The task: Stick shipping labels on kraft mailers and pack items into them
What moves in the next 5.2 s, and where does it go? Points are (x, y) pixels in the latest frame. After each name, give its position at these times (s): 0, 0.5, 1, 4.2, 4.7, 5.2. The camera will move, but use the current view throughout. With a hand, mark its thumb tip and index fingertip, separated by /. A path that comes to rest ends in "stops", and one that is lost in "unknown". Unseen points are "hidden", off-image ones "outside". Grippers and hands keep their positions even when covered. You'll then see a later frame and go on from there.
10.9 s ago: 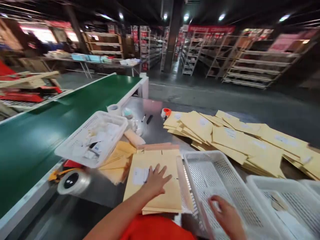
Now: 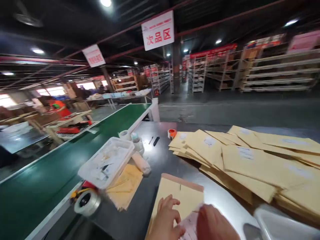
strip of shipping labels: (190, 227) (97, 217) hidden hidden (163, 210) outside
left hand: (182, 235)/(182, 230) (86, 228)/(92, 234) unknown

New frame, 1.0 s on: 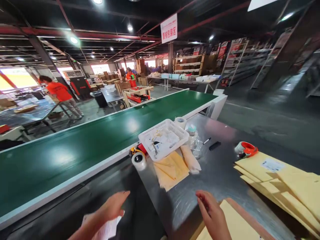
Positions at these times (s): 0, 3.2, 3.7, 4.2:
right hand: (198, 197)/(195, 195) (155, 184)/(153, 186) outside outside

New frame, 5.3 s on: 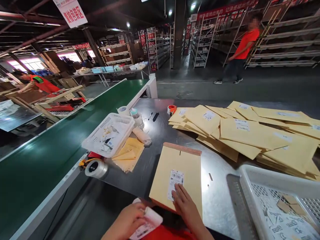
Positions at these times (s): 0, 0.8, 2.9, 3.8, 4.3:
strip of shipping labels: (146, 221) hidden (141, 214) (162, 215) hidden
kraft mailer: (178, 177) (178, 177) (211, 190) (210, 193) (210, 193)
white shipping label: (175, 183) (176, 183) (210, 196) stops
left hand: (146, 222)/(144, 226) (162, 208)/(163, 194) (140, 212)/(142, 213) (158, 203)/(153, 213) unknown
right hand: (176, 200)/(171, 193) (173, 196)/(166, 183) (218, 218)/(209, 200) (164, 190)/(164, 195) (166, 163)/(165, 161)

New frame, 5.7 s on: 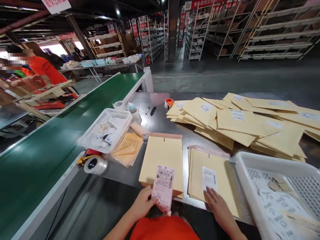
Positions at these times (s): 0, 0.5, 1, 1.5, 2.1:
strip of shipping labels: (163, 188) (164, 189) (160, 188) (156, 189) (165, 196)
left hand: (160, 197)/(164, 197) (162, 195)/(161, 186) (158, 184)/(160, 192) (150, 197)/(155, 184) (155, 204)/(163, 200)
right hand: (212, 198)/(203, 192) (167, 179)/(164, 180) (165, 155)/(164, 159) (158, 168)/(154, 159) unknown

